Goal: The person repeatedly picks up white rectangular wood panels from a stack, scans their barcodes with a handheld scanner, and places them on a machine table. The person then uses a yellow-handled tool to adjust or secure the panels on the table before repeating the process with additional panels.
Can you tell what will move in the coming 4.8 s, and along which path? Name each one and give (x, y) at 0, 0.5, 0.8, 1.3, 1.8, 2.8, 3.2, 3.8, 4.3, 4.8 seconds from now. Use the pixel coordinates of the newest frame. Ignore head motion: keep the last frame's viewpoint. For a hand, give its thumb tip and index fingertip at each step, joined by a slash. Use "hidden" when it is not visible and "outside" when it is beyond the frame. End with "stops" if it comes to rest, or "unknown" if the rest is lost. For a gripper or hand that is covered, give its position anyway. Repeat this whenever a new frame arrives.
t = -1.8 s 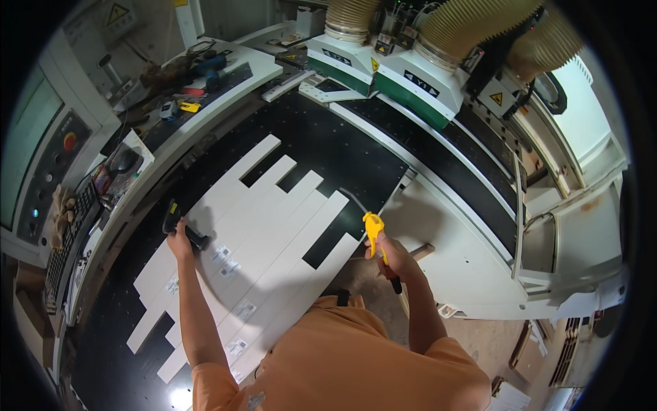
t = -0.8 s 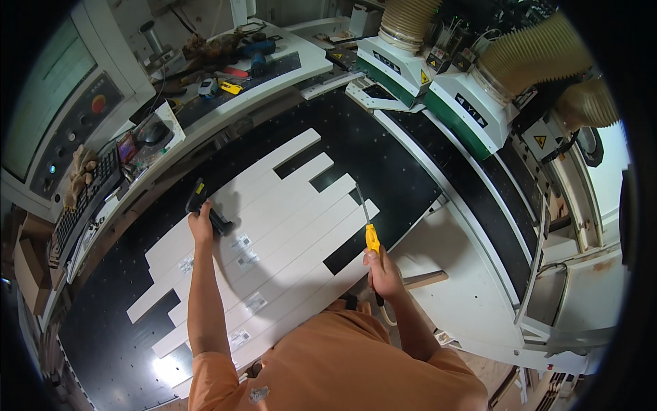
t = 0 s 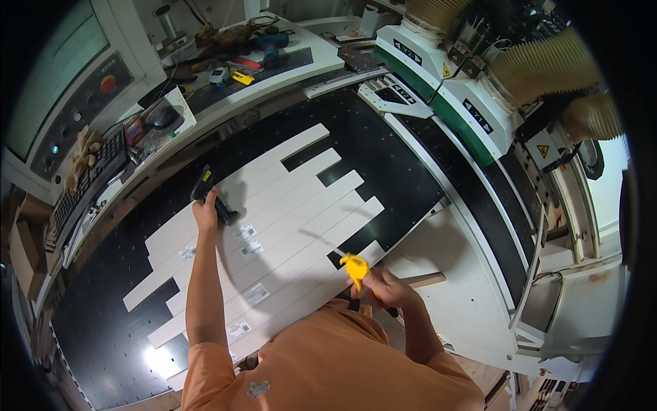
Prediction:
black handheld barcode scanner: (209, 193) (210, 193) (194, 198) (201, 204) (203, 207) (200, 312) (196, 314) (199, 313) (199, 304) (206, 309)
yellow air blow gun: (356, 269) (426, 241) hidden hidden hidden hidden hidden hidden hidden hidden
short white panel with drilled holes: (344, 81) (344, 81) (344, 81) (273, 109) (265, 125) (257, 273) stops
long white wood panel: (261, 164) (261, 164) (261, 164) (261, 164) (261, 164) (268, 131) (279, 116) (288, 105) stops
left hand: (214, 188)/(214, 191) (213, 189)/(214, 194) (196, 189)/(206, 192) (203, 195)/(212, 199) (210, 202)/(221, 203) (201, 308)/(208, 305) (197, 310)/(204, 307) (199, 312)/(206, 309) (200, 302)/(207, 301) (207, 306)/(216, 306)
right hand: (369, 273)/(356, 284) (418, 237)/(411, 237) (411, 232)/(412, 233) (289, 122)/(283, 113) (279, 132)/(265, 125) (282, 135)/(276, 124) (298, 109)/(290, 107) (317, 95)/(323, 84) (311, 100)/(310, 100) (310, 100)/(313, 96)

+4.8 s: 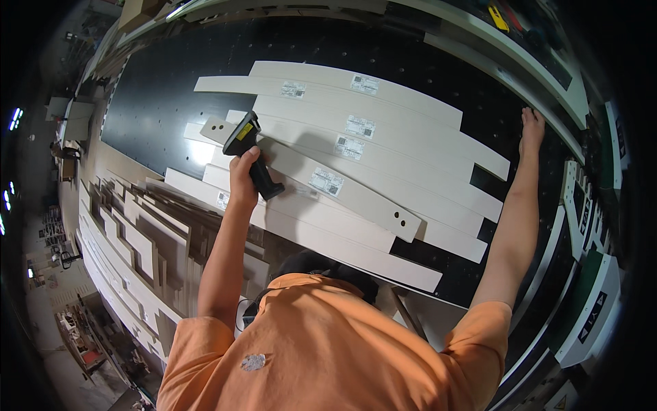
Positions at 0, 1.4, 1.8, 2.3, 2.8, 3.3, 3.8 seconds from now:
black handheld barcode scanner: (249, 150) outside outside outside outside outside outside
short white panel with drilled holes: (313, 176) outside outside (260, 375) outside outside outside
left hand: (251, 149)/(261, 156) outside outside outside outside outside outside
right hand: (528, 107)/(531, 108) (238, 405)/(239, 399) outside/(245, 409) (256, 371)/(255, 368) (282, 395)/(281, 393) outside outside

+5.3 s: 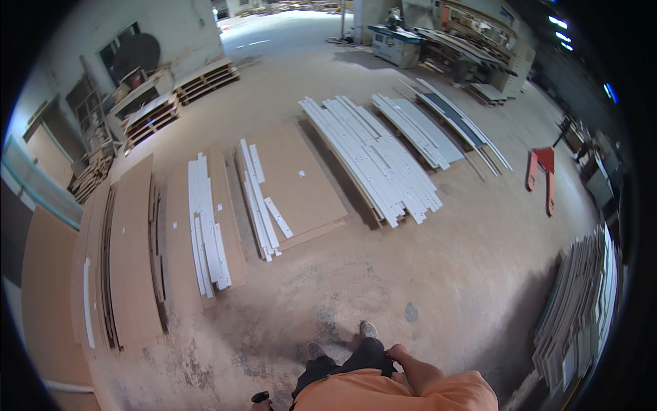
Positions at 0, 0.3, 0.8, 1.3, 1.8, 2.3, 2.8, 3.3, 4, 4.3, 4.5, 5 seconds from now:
black handheld barcode scanner: (262, 399) (290, 326) (486, 321) (529, 348) (547, 365) (562, 385) hidden hidden hidden hidden hidden hidden
left hand: (272, 399)/(266, 402) (298, 330)/(288, 331) (484, 327)/(477, 323) (527, 351)/(523, 347) (547, 368)/(543, 366) (561, 389)/(558, 387) unknown
right hand: (387, 351)/(390, 354) (416, 363)/(417, 365) (462, 369)/(456, 372) (452, 386)/(449, 383) (481, 395)/(477, 394) (521, 401)/(519, 401) outside outside unknown

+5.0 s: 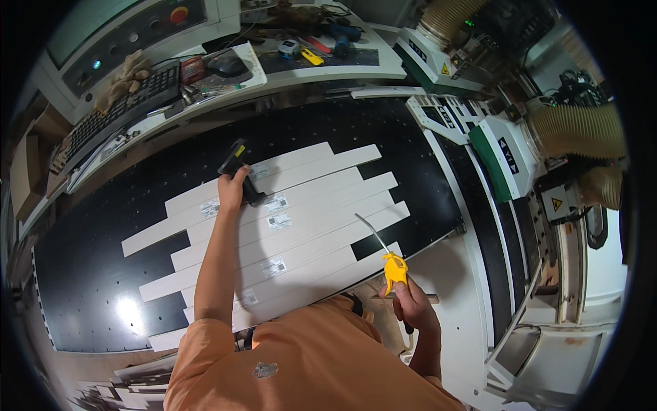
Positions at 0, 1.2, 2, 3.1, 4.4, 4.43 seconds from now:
black handheld barcode scanner: (239, 169) (235, 165) (246, 166) (255, 166) stops
yellow air blow gun: (395, 270) (479, 279) (443, 242) (313, 271) (371, 253) (378, 246)
left hand: (246, 167)/(245, 168) (242, 161)/(246, 165) (253, 162)/(253, 167) (264, 163)/(264, 167) stops
right hand: (400, 285)/(389, 283) (452, 276)/(435, 276) (426, 247)/(415, 252) (333, 254)/(337, 256) (368, 253)/(369, 260) (372, 245)/(374, 252)

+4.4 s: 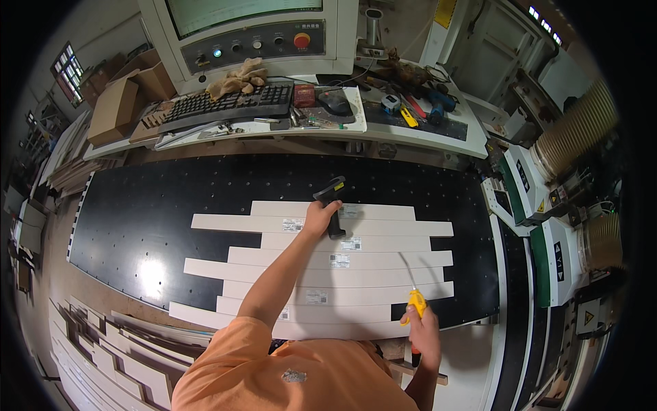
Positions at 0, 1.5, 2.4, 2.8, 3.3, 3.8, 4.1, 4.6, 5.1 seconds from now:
yellow air blow gun: (417, 303) (453, 258) (361, 72) (364, 68) (392, 95) (392, 289) (438, 295) (456, 302) (460, 303)
left hand: (339, 202)/(337, 208) (339, 202)/(337, 207) (341, 202)/(337, 206) (341, 202)/(337, 206) (341, 202)/(338, 206) (337, 201)/(335, 204) (333, 198)/(334, 205) (340, 216)/(315, 209) (304, 102)/(293, 90)
right hand: (410, 307)/(409, 315) (450, 266)/(449, 263) (356, 79)/(368, 94) (358, 74)/(367, 87) (387, 103)/(399, 116) (390, 306)/(398, 289) (432, 302)/(445, 295) (453, 305)/(463, 302) (455, 307)/(460, 308)

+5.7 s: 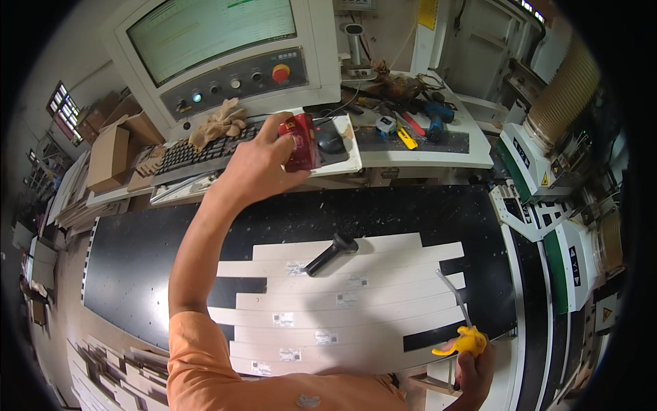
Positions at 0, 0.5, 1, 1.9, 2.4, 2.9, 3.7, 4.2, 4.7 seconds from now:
black handheld barcode scanner: (334, 252) (334, 252) (334, 252) (334, 252) (334, 252) (334, 252) (334, 252) (327, 241) (321, 294)
yellow air blow gun: (468, 342) (450, 389) (420, 387) (473, 381) (472, 368) (460, 372) (501, 349) (456, 362) hidden
small red packet: (299, 143) (280, 230) (266, 276) (338, 308) (306, 132) (295, 135) stops
left hand: (299, 171)/(278, 159) (288, 253)/(264, 242) (275, 294)/(255, 291) (342, 328)/(330, 310) (314, 146)/(301, 131) (303, 143)/(283, 140) (316, 182)/(305, 176) (328, 252)/(313, 251) (330, 301)/(327, 307)
right hand: (463, 353)/(459, 340) (450, 393)/(471, 367) (414, 397)/(419, 377) (467, 389)/(473, 381) (462, 376)/(472, 369) (451, 377)/(465, 362) (495, 345)/(497, 346) (449, 358)/(445, 359) (473, 360)/(470, 360)

